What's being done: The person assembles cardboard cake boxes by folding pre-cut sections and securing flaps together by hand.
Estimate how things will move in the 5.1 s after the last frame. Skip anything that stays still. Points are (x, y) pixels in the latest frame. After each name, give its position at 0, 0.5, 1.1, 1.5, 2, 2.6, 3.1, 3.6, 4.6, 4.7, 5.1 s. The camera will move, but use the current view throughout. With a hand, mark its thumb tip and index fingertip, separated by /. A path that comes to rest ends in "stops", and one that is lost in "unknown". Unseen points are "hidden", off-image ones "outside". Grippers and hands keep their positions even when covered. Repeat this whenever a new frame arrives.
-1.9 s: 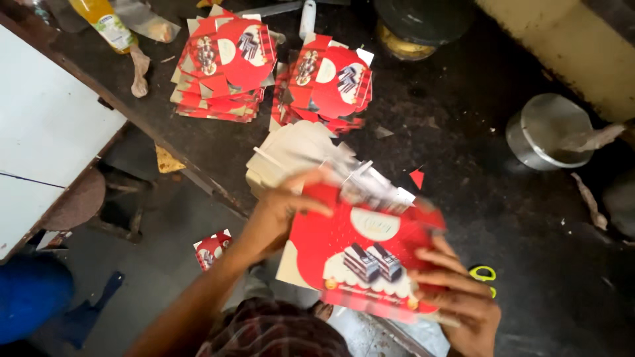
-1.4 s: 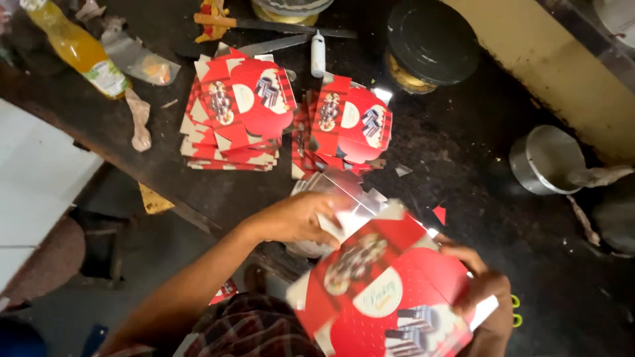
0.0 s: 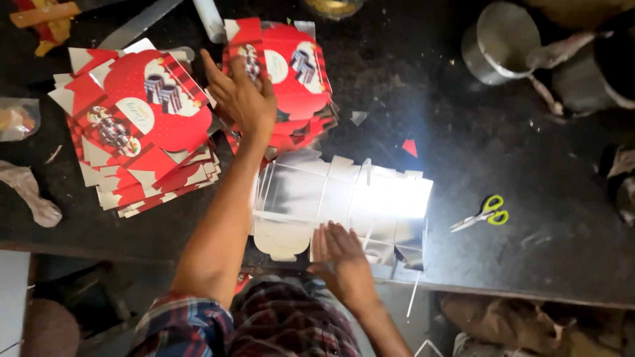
red cake box blank with silver lining: (277, 67) (265, 73) stops
red cake box blank with silver lining: (342, 208) (333, 215) (341, 216) (432, 335) outside (478, 332) (445, 314) (435, 292) (457, 334) (457, 339) (434, 280)
left hand: (268, 80)/(241, 57) (269, 126)/(253, 111) (313, 233)/(310, 200) (384, 298)/(394, 253) (436, 308)/(464, 293) (418, 281)/(415, 272) (381, 256)/(388, 240) (363, 240)/(369, 227) (401, 288)/(387, 281) (402, 286)/(386, 285) (369, 251)/(370, 240)
right hand: (317, 267)/(325, 232) (314, 256)/(315, 258) (351, 284)/(362, 271) outside/(447, 310) outside/(476, 327) (418, 340)/(431, 303) (383, 311)/(397, 281) (375, 300)/(378, 261) (425, 270)/(428, 259) (433, 274)/(437, 264) (521, 315)/(587, 326)

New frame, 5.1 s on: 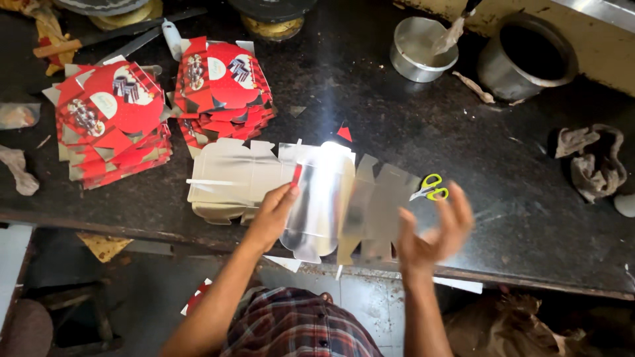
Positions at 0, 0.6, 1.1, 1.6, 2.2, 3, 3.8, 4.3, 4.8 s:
red cake box blank with silver lining: (347, 206) (352, 214) (289, 225) (327, 197) (308, 209) (327, 217) (271, 190) (304, 195) (375, 181)
left hand: (294, 190)/(301, 188) (304, 213)/(301, 203) (309, 209)/(315, 204) (252, 207)/(263, 200) (287, 210)/(301, 208) (262, 209)/(272, 196) (281, 196)/(292, 188) (268, 182)/(280, 173) (353, 223)/(371, 212)
right hand: (399, 208)/(439, 197) (413, 247)/(382, 229) (318, 256)/(328, 225) (407, 222)/(392, 205) (349, 246)/(352, 225) (415, 226)/(415, 218) (347, 234)/(342, 220) (395, 239)/(402, 223) (406, 253)/(411, 241)

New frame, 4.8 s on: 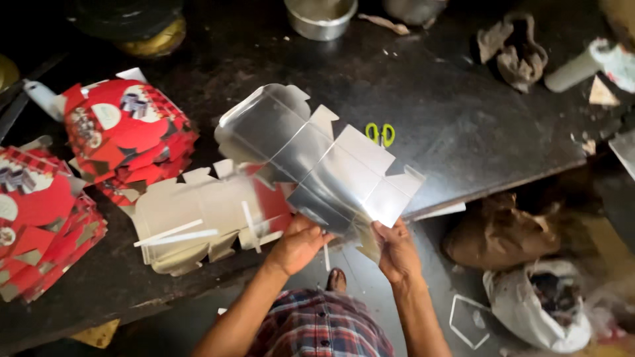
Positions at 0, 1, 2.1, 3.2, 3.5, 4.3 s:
red cake box blank with silver lining: (317, 167) (516, 203) outside outside outside outside
left hand: (310, 222)/(326, 201) (485, 207)/(479, 210) outside outside outside outside
right hand: (375, 222)/(376, 208) (475, 270)/(469, 271) outside outside outside outside

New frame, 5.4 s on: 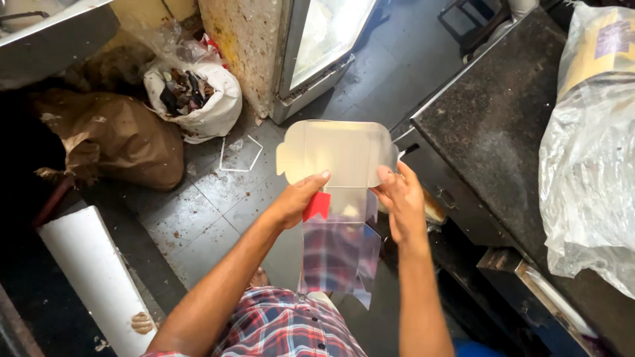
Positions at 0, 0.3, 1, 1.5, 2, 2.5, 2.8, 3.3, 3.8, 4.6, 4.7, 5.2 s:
red cake box blank with silver lining: (337, 206) (342, 190) (351, 194) (360, 190) (358, 181) (342, 180) (344, 181) (355, 188) (369, 240) (315, 175) (308, 175) (288, 182)
left hand: (324, 175)/(331, 174) (278, 148)/(331, 141) (352, 160)/(352, 140) (337, 150)/(336, 128) (318, 165)/(321, 177) (296, 164)/(304, 164) (325, 202)/(286, 177) (319, 205)/(318, 187) (307, 199)/(332, 201) (282, 190)/(274, 180) (277, 194)/(270, 185) (261, 209)/(252, 201)
right hand: (392, 175)/(390, 164) (382, 155)/(380, 153) (359, 163)/(374, 128) (374, 178)/(385, 146) (397, 159)/(383, 147) (371, 177)/(373, 172) (373, 171)/(370, 174) (369, 187)/(368, 182) (379, 202)/(368, 195) (356, 181)/(346, 172) (346, 182)/(337, 176) (316, 218)/(314, 204)

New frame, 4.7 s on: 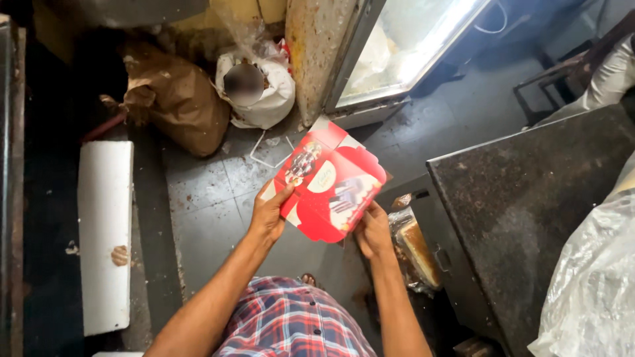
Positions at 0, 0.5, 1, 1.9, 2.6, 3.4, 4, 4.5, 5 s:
red cake box blank with silver lining: (327, 181) (307, 181) (279, 201) (194, 228) outside outside outside outside outside
left hand: (292, 188)/(290, 177) (273, 195)/(268, 185) (242, 218)/(235, 209) (150, 277)/(148, 268) outside outside outside outside unknown
right hand: (361, 204)/(356, 196) (320, 226)/(324, 213) (307, 201)/(311, 184) (232, 251)/(233, 227) outside outside outside outside outside

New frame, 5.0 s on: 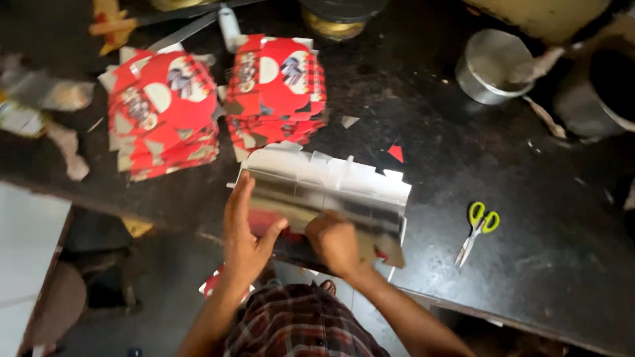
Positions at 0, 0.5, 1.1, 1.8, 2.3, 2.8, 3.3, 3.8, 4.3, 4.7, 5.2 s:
red cake box blank with silver lining: (322, 206) (327, 191) (414, 271) (451, 322) outside outside outside outside outside outside outside
left hand: (284, 219)/(249, 180) (248, 235)/(304, 198) (390, 211)/(423, 225) (491, 270)/(514, 280) outside outside outside outside outside outside outside
right hand: (310, 237)/(313, 236) (356, 250)/(361, 246) (453, 257)/(487, 215) (540, 316)/(543, 298) outside outside outside outside outside outside outside

